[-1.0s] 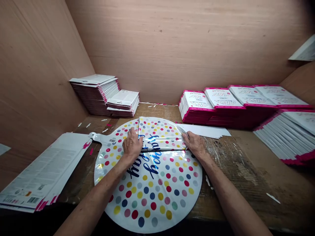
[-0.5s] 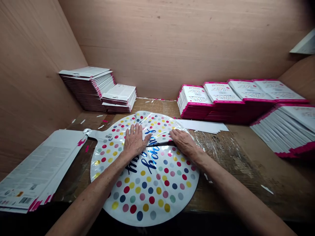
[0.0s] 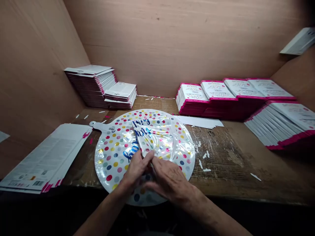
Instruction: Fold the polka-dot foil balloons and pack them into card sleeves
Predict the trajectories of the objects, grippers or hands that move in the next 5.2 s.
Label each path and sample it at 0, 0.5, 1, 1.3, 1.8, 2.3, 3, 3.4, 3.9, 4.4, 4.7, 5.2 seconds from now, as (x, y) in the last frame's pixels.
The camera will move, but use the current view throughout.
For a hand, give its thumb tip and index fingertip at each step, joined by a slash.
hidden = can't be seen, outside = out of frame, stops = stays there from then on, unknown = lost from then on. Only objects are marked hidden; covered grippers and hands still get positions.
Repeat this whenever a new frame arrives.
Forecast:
polka-dot foil birthday balloon: (156, 144) (148, 164) (142, 142) (146, 141) (140, 147) (135, 147) (149, 177) (163, 178) (169, 178) (172, 186) (166, 181) (164, 174)
white printed card sleeve: (49, 156) (49, 156) (49, 156) (49, 156) (49, 156) (49, 156) (49, 156) (49, 156) (57, 151) (144, 154) (140, 143) (143, 135)
right hand: (153, 180)/(153, 161) (163, 163)/(155, 160) (149, 144)/(151, 136) (137, 154)/(135, 151) (154, 144)/(154, 151) (141, 138)/(145, 134) (142, 161)/(150, 166) (158, 161)/(160, 165) (164, 163)/(166, 166) (164, 169)/(170, 173) (160, 165)/(162, 162) (161, 157)/(164, 155)

